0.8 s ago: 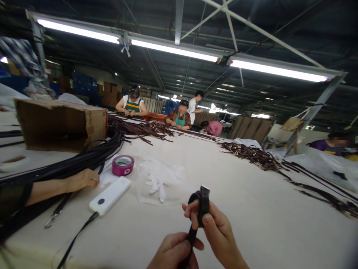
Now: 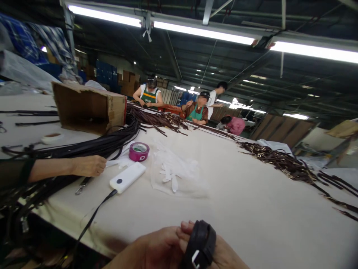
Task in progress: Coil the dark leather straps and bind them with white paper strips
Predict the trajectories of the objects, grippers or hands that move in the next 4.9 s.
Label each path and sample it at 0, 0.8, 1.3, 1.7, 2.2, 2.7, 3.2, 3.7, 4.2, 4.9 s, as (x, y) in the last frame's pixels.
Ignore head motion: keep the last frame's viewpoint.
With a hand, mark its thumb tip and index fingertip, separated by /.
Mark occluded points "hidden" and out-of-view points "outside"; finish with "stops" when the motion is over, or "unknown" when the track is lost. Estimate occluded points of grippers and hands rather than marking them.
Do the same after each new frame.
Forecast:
coiled dark leather strap: (200, 245) (200, 244) (192, 227) (168, 206) (168, 218) (169, 210) (168, 218) (167, 210) (152, 201) (148, 202)
white paper strip: hidden hidden hidden hidden hidden hidden hidden hidden (177, 179) (190, 195)
left hand: (198, 247)/(187, 240) (186, 257)/(194, 239) (182, 243)/(188, 229) (165, 201)/(174, 189) (168, 212)/(170, 181) (176, 206)/(181, 200) (172, 202)/(174, 214) (167, 203)/(170, 212) (146, 193)/(150, 202) (140, 193)/(147, 202)

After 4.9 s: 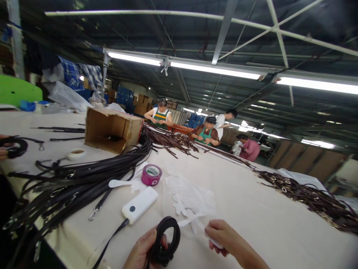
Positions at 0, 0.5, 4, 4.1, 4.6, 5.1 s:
coiled dark leather strap: (166, 241) (167, 240) (179, 238) (179, 243) (183, 242) (187, 237)
white paper strip: (210, 237) (220, 268) (175, 232) (175, 237) (183, 246) (189, 256)
white paper strip: (190, 220) (201, 244) (211, 235) stops
left hand: (159, 228)/(164, 241) (162, 228)/(165, 236) (183, 254)/(168, 221) (182, 253)/(174, 225) (184, 252)/(184, 252) (186, 240)/(181, 245)
right hand: (207, 231)/(207, 237) (220, 267)/(218, 266) (183, 242)/(175, 246) (183, 239)/(175, 246) (185, 254)/(184, 255) outside/(183, 254)

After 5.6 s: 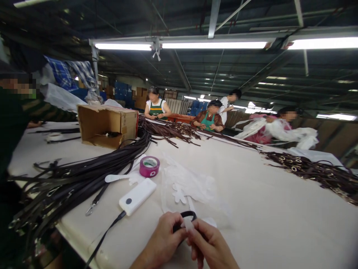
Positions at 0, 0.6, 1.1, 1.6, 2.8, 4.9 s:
white paper strip: (188, 225) (189, 231) (191, 235) stops
left hand: (188, 231)/(185, 237) (190, 233)/(186, 239) (189, 242)/(190, 246) (189, 245)/(190, 248) (186, 248)/(190, 249) (184, 245)/(191, 250)
right hand: (188, 225)/(187, 240) (188, 228)/(193, 241) (192, 234)/(196, 246) (192, 239)/(194, 249) (191, 234)/(194, 240) (195, 237)/(191, 246)

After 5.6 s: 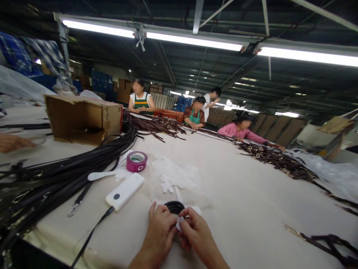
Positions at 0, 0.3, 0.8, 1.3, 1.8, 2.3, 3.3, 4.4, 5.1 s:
coiled dark leather strap: (174, 213) (174, 212) (174, 212) (179, 223) (187, 239) (191, 238) (188, 251) (189, 244) (173, 217)
white paper strip: (179, 223) (180, 222) (179, 221) (179, 225) (186, 216) (194, 216) (189, 228) hidden (171, 196)
right hand: (178, 219)/(180, 220) (181, 221)/(177, 217) (178, 215)/(176, 219) (179, 214)/(178, 224) (180, 194)/(183, 202) (191, 181)/(193, 191) (183, 189)/(186, 195) (174, 181)/(180, 187) (177, 184)/(175, 182)

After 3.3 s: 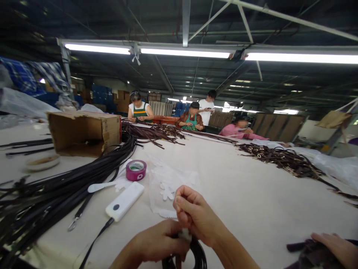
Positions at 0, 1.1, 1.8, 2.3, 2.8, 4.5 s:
coiled dark leather strap: (185, 256) (187, 249) (172, 223) (123, 179) (92, 151) hidden
white paper strip: (185, 232) hidden (169, 202) hidden hidden hidden
left hand: (186, 247)/(188, 258) (191, 221)/(185, 242) (173, 218)/(179, 209) (5, 146)/(30, 149) outside (109, 173)/(106, 174)
right hand: (176, 193)/(181, 199) (168, 186)/(174, 191) (172, 189)/(171, 187) unknown

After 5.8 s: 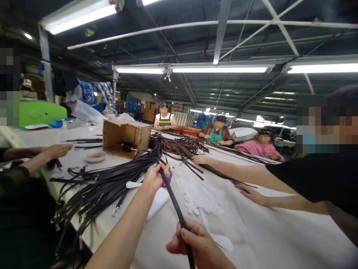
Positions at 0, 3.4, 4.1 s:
long dark leather strap: (177, 209) hidden (173, 187)

